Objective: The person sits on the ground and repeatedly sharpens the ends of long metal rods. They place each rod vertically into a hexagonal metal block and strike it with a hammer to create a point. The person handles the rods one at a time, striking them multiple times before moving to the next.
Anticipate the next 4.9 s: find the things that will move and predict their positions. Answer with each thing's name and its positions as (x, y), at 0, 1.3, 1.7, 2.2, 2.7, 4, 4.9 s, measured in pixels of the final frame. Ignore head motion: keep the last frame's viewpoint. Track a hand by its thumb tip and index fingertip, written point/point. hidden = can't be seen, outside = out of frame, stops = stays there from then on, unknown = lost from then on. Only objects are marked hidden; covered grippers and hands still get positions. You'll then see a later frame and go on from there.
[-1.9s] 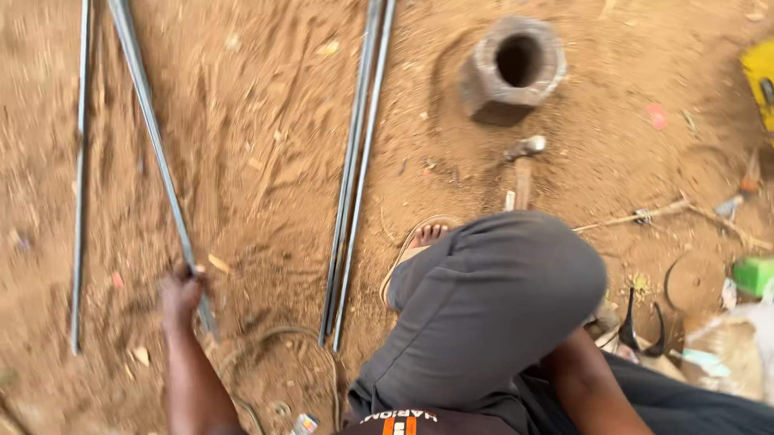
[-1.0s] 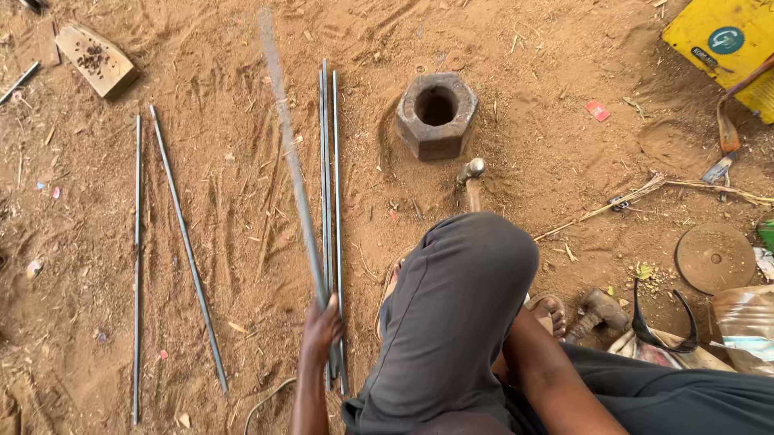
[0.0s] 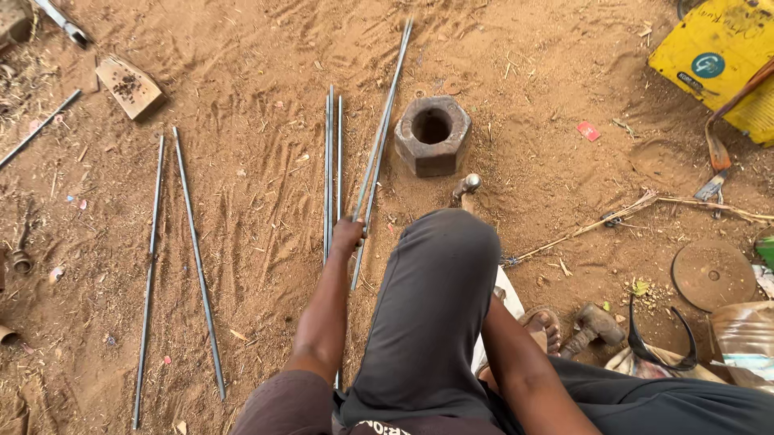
long metal rod: (383, 127) (406, 55) (409, 63) (415, 62) (420, 118) (433, 133) (422, 151)
long metal rod: (380, 157) (338, 137) stops
wooden-handled ball-peen hammer: (467, 199) (467, 199) (467, 199) (467, 199) (467, 199) (438, 130) (433, 108)
left hand: (362, 223)/(357, 216) (387, 61)/(413, 54) (381, 51)/(402, 51) (377, 54)/(409, 63) (422, 185)/(426, 190) (420, 158)/(426, 165) (384, 258)/(382, 261)
right hand: (452, 245)/(464, 236) (476, 276)/(488, 272) (471, 266)/(481, 263) (467, 262)/(475, 260) (456, 242)/(464, 240) (435, 160)/(453, 143) (429, 145)/(446, 125)

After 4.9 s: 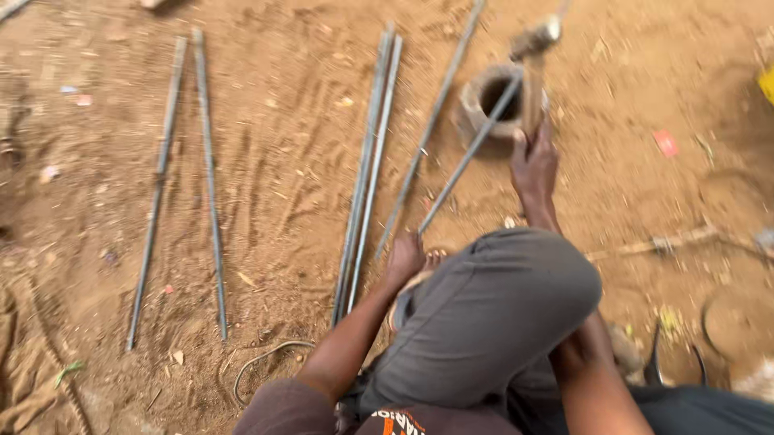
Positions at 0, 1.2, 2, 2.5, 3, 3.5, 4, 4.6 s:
long metal rod: (490, 124) (435, 205) (423, 206) (377, 159) (399, 163) stops
long metal rod: (432, 124) (432, 124) (432, 124) (432, 124) (432, 124) (432, 124) (432, 124) (482, 114)
wooden-handled ball-peen hammer: (533, 85) (526, 81) (567, 132) (565, 183) (564, 187) (570, 185) (578, 183) (579, 182)
left hand: (421, 240)/(417, 242) (362, 323)/(358, 323) (367, 322)/(361, 325) (356, 288)/(356, 300) (392, 274)/(374, 263) (370, 261)/(363, 254) (387, 246)/(386, 228) (456, 155)/(466, 162)
right hand: (517, 134)/(545, 113) (514, 120)/(536, 100) (531, 161)/(562, 147) (556, 203)/(560, 201) (546, 212)/(561, 204) (536, 222)/(559, 211) (527, 225)/(550, 214) (531, 226)/(556, 215)

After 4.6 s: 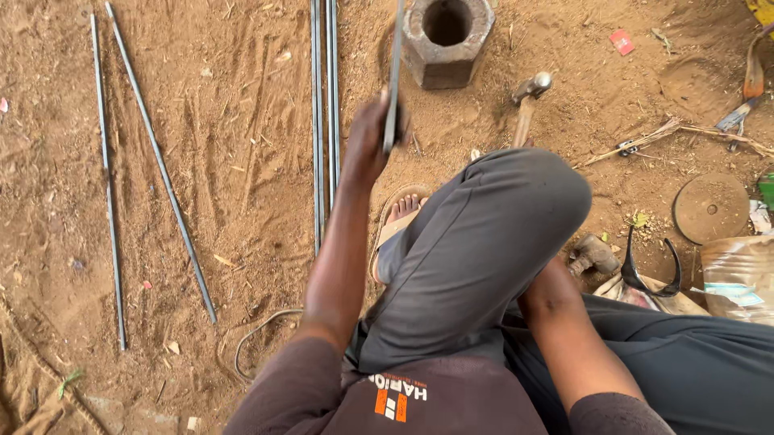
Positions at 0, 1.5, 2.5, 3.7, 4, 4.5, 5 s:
long metal rod: (397, 54) outside (434, 39) (439, 34) (434, 27) (435, 27) (430, 75)
wooden-handled ball-peen hammer: (526, 114) (521, 118) (516, 87) (480, 42) (468, 42) (469, 37) (483, 23)
left hand: (392, 105)/(404, 111) outside/(447, 4) (424, 142)/(425, 152) (441, 97)/(446, 112) (442, 86)/(450, 101) (429, 127)/(433, 143) (389, 227)/(389, 245)
right hand: (489, 167)/(513, 151) (491, 171)/(517, 156) (499, 131)/(523, 117) (470, 79)/(495, 44) (464, 84)/(487, 50) (466, 82)/(493, 45) (477, 69)/(503, 34)

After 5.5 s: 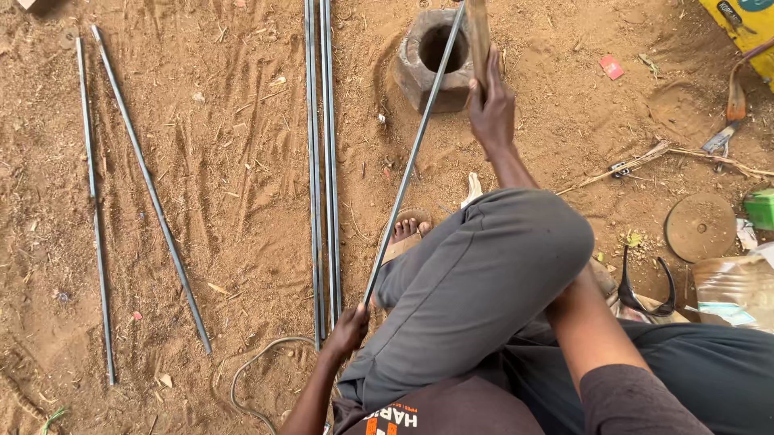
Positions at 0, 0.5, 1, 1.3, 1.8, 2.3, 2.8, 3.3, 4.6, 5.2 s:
long metal rod: (418, 143) (406, 175) (429, 86) (468, 53) (497, 27) (433, 77) (419, 146) (407, 161) (401, 159) (400, 171)
wooden-handled ball-peen hammer: (479, 36) (467, 34) (471, 79) (477, 78) (474, 77) (471, 77) (482, 52) (467, 49) (466, 45) (486, 8)
left hand: (362, 307)/(363, 322) (354, 349)/(359, 362) (391, 235)/(396, 240) (454, 112)/(470, 124) (479, 23)/(518, 29) (403, 209)/(401, 212) (366, 312)/(363, 312) (354, 333)/(358, 349) (355, 347)/(359, 336) (356, 353)/(361, 352)
right hand: (473, 82)/(498, 51) (462, 83)/(483, 51) (466, 126)/(487, 100) (471, 126)/(485, 112) (464, 134)/(486, 106) (468, 125)/(490, 97) (480, 82)/(502, 48) (466, 74)/(485, 38) (465, 76)/(484, 43) (475, 65)/(502, 37)

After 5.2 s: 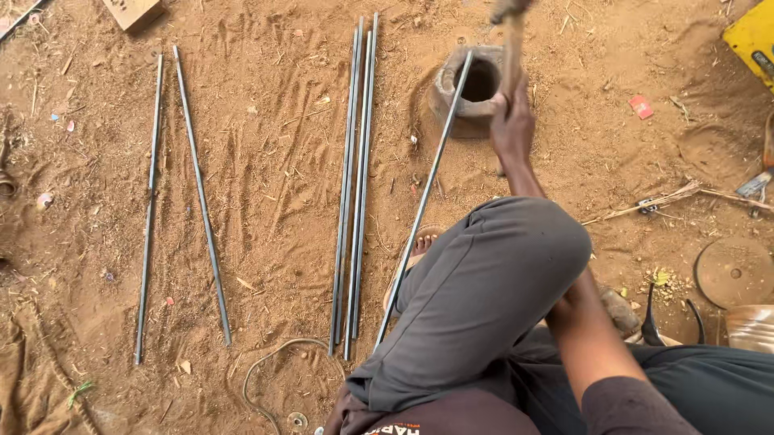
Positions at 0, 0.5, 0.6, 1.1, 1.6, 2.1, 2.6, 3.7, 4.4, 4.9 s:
long metal rod: (427, 193) (440, 141) (445, 124) (485, 83) (499, 79) (458, 119) (439, 176) (443, 146) (514, 60) (509, 70)
wooden-handled ball-peen hammer: (513, 48) (537, 151) (536, 142) (536, 154) (535, 160) (538, 134) (504, 91) (507, 105) (513, 122) (512, 108)
left hand: (367, 366)/(372, 367) (378, 306)/(382, 313) (392, 271)/(395, 281) (473, 110)/(494, 125) (486, 85)/(512, 97) (412, 247)/(408, 245) (360, 341)/(363, 341) (381, 301)/(385, 301) (501, 67)/(525, 75) (494, 92)/(511, 105)
right hand: (501, 98)/(527, 74) (517, 190)/(535, 187) (518, 192)/(536, 189) (521, 198)/(540, 194) (517, 199)/(538, 193) (522, 172)/(550, 154) (508, 118)/(529, 87) (499, 148)/(524, 125) (500, 160)/(522, 133) (499, 161)/(523, 135)

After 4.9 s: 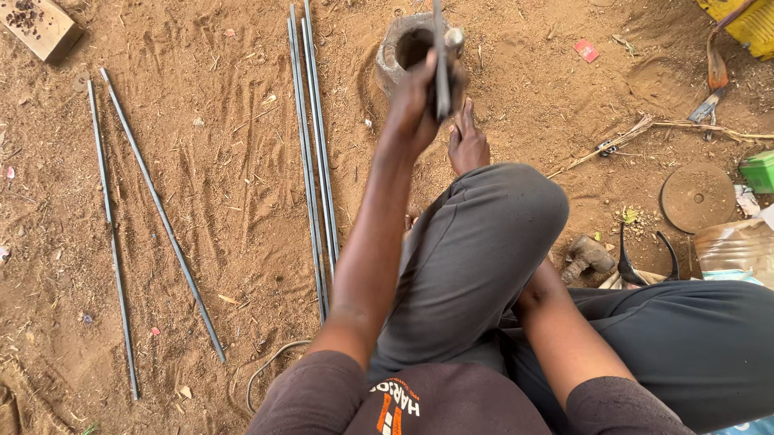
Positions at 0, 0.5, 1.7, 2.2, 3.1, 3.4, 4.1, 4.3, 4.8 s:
long metal rod: (439, 36) (410, 93) (404, 165) (403, 164) (421, 64) (441, 34) (414, 90) (413, 95) (420, 91)
wooden-handled ball-peen hammer: (457, 75) (463, 63) (445, 54) (446, 36) (460, 75) (463, 79) (463, 77) (460, 75) (468, 68)
left hand: (429, 62)/(448, 72) (379, 221)/(386, 224) (358, 348)/(360, 336) (354, 365)/(359, 346) (414, 113)/(428, 120) (422, 40)/(448, 55) (402, 187)/(406, 193) (395, 220)/(403, 223) (403, 199)/(413, 194)
right hand: (454, 131)/(473, 101) (461, 104)/(484, 73) (447, 72)/(457, 43) (450, 63)/(457, 28) (462, 126)/(478, 94) (461, 128)/(476, 94) (464, 124)/(481, 95) (459, 118)/(477, 88) (463, 83)/(480, 54)

